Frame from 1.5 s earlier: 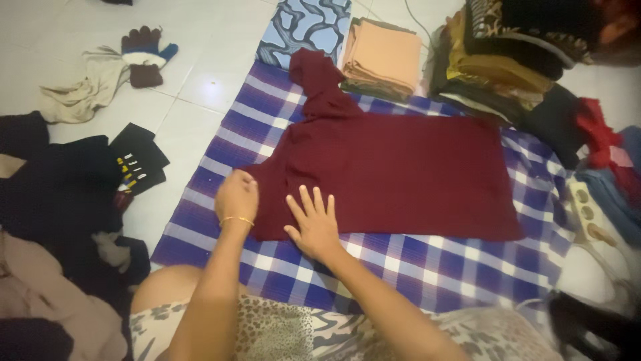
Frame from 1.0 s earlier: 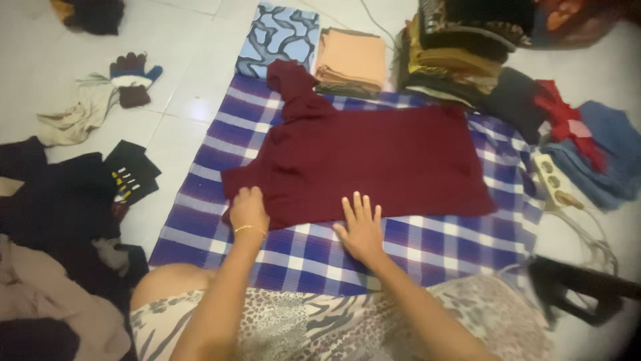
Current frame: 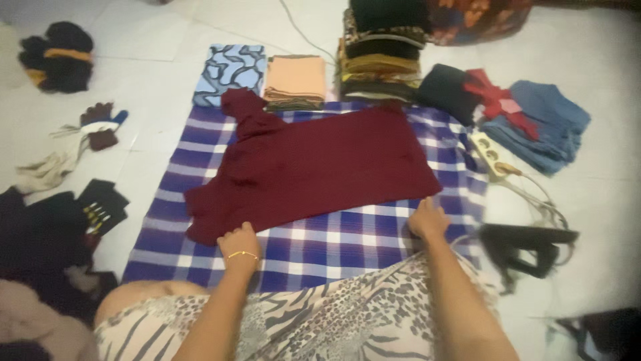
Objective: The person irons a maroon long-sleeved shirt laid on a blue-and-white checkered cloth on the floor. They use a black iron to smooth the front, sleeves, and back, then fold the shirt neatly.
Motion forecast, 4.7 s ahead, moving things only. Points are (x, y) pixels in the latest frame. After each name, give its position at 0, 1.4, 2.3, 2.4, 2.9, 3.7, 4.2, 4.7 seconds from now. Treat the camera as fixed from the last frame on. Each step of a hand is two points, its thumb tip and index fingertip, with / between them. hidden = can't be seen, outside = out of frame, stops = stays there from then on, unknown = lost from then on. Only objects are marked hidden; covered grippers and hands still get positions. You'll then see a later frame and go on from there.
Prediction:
black clothes iron: (523, 248) (471, 192) (340, 183) (351, 182) (412, 182) (361, 199) (298, 203) (261, 216)
left hand: (250, 239)/(247, 234) (372, 229)/(364, 207) (305, 230)/(293, 208) (305, 230)/(293, 208) (305, 230)/(294, 208) (294, 239)/(286, 211) (220, 232)/(213, 222) (222, 228)/(219, 224)
right hand: (417, 215)/(424, 204) (473, 184)/(491, 182) (331, 172)/(347, 171) (343, 169)/(360, 168) (408, 163)/(427, 166) (351, 191)/(366, 184) (290, 201)/(303, 190) (251, 216)/(265, 206)

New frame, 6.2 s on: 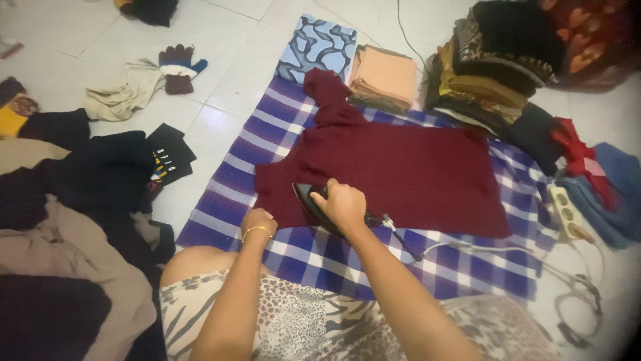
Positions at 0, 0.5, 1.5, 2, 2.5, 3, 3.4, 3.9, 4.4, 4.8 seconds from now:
black clothes iron: (324, 208) (321, 207) (366, 218) (430, 217) (482, 226) (516, 252) (570, 236) (553, 255) (581, 285) (576, 286)
left hand: (270, 222)/(270, 219) (269, 223)/(269, 221) (330, 221)/(332, 206) (392, 230)/(388, 202) (441, 236)/(438, 209) (478, 255)/(473, 229) (580, 296)/(573, 265) (587, 324)/(577, 294) (592, 338)/(580, 310) (604, 344)/(591, 310)
right hand: (312, 195)/(332, 195) (311, 194)/(331, 194) (361, 208)/(380, 206) (432, 199)/(451, 205) (493, 201)/(510, 213) (533, 228)/(551, 240) (591, 246)/(587, 254) (564, 268)/(562, 272) (579, 293)/(579, 297) (573, 295)/(578, 299)

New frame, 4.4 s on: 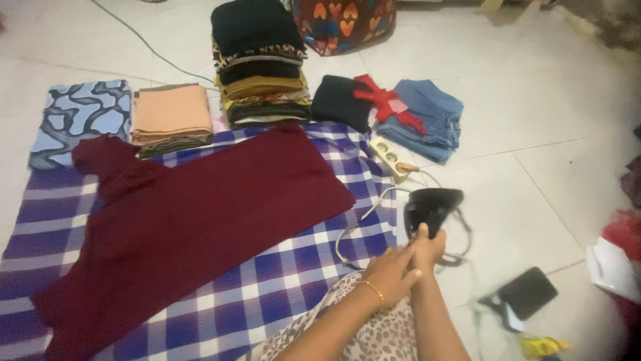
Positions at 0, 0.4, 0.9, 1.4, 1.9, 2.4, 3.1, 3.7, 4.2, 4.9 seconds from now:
maroon long-sleeved shirt: (195, 223) (195, 223) (195, 223) (195, 223) (202, 211) (211, 209) (204, 212) stops
left hand: (419, 275)/(410, 250) (429, 274)/(417, 245) (249, 274)/(242, 251) (129, 296)/(111, 285) (117, 301)/(113, 287) (115, 307)/(116, 296) (117, 309)/(117, 297) (122, 300)/(114, 294) (122, 305)/(123, 296) (124, 306)/(121, 299)
right hand: (421, 225)/(424, 227) (418, 229)/(426, 229) (350, 221)/(356, 209) (154, 209)/(157, 196) (129, 196)/(132, 193) (177, 180)/(170, 174) (106, 256)/(109, 250) (170, 207)/(191, 210) (221, 199)/(227, 200) (214, 190)/(208, 181)

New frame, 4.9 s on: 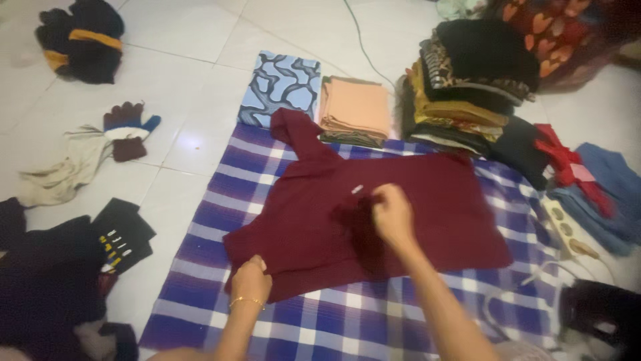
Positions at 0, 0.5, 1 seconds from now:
right hand: (383, 207)/(378, 195) (457, 230)/(447, 224) (472, 242)/(470, 235)

